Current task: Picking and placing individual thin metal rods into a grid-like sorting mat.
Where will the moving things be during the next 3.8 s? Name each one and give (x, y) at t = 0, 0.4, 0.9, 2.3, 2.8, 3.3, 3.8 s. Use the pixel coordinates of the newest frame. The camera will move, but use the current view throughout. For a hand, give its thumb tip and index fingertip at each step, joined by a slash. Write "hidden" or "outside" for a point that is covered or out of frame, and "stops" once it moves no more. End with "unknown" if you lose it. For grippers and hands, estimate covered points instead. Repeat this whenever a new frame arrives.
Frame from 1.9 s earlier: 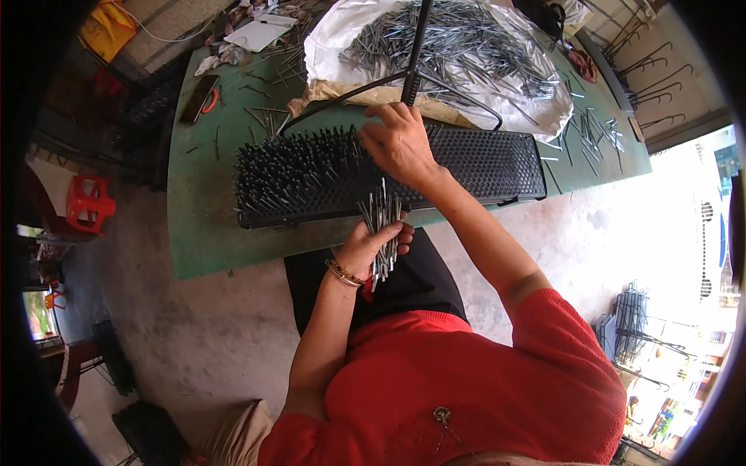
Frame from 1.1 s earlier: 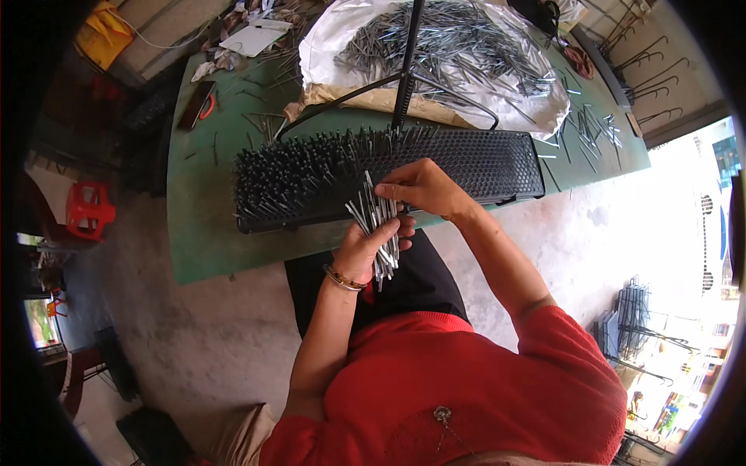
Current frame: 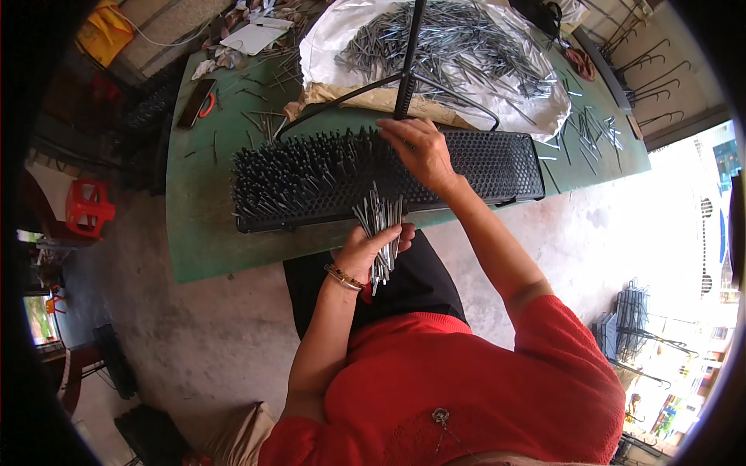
thin metal rod: hidden hidden (398, 173) (359, 149) hidden hidden hidden
thin metal rod: hidden hidden hidden hidden (378, 209) (390, 143) (380, 144)
left hand: (397, 229)/(404, 220) (392, 224)/(399, 215) (390, 218)/(397, 212) (388, 223)/(397, 216) (387, 215)/(394, 203) (393, 217)/(402, 211) (386, 220)/(396, 218)
right hand: (389, 136)/(387, 123) (393, 154)/(392, 142) (398, 152)/(400, 156) (364, 148)/(363, 137) (380, 197)/(384, 197) (397, 131)/(394, 131) (387, 131)/(388, 124)

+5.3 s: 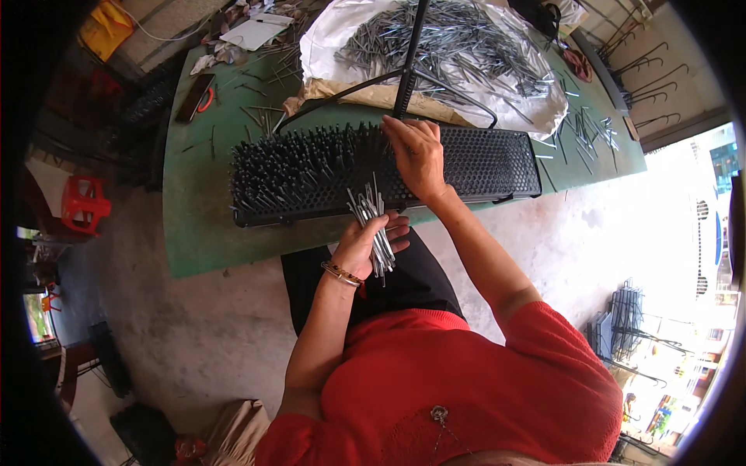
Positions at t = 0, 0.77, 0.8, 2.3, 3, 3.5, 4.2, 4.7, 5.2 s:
thin metal rod: hidden (386, 185) (387, 181) (381, 144) (375, 145) hidden hidden hidden hidden
few thin metal rods: hidden hidden hidden hidden hidden hidden (384, 187) (376, 146) (369, 144)
right hand: (392, 136)/(387, 121) (382, 181)/(386, 189) (383, 178)/(386, 185) (377, 150)/(374, 134) (378, 147)/(378, 115) (381, 146)/(377, 121) (381, 166)/(381, 165) (376, 135)/(377, 124) (372, 137)/(372, 126)

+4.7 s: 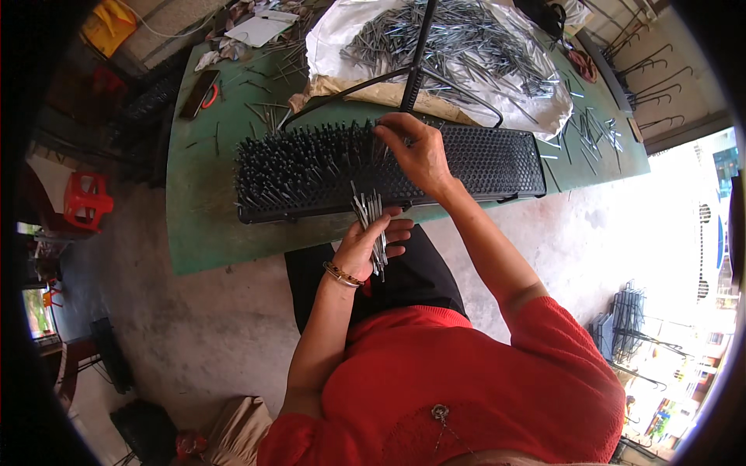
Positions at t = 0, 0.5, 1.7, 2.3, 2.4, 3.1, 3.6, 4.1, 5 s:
right hand: (382, 133)/(383, 121) (378, 135)/(378, 124) (378, 136)/(376, 127) (384, 146)/(383, 136) (382, 149)/(382, 138) (382, 146)/(384, 134) (379, 151)/(377, 137) (385, 155)/(373, 137) (389, 160)/(387, 165)

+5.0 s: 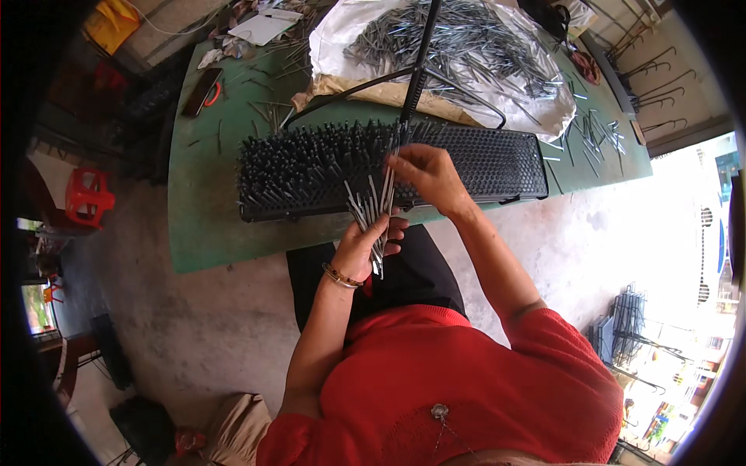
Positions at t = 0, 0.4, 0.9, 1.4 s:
thin metal rod: (388, 183) (365, 150) (362, 151) hidden
right hand: (391, 161)/(389, 165) (376, 141)/(376, 132) (369, 149)/(369, 136) (365, 164)/(356, 150)

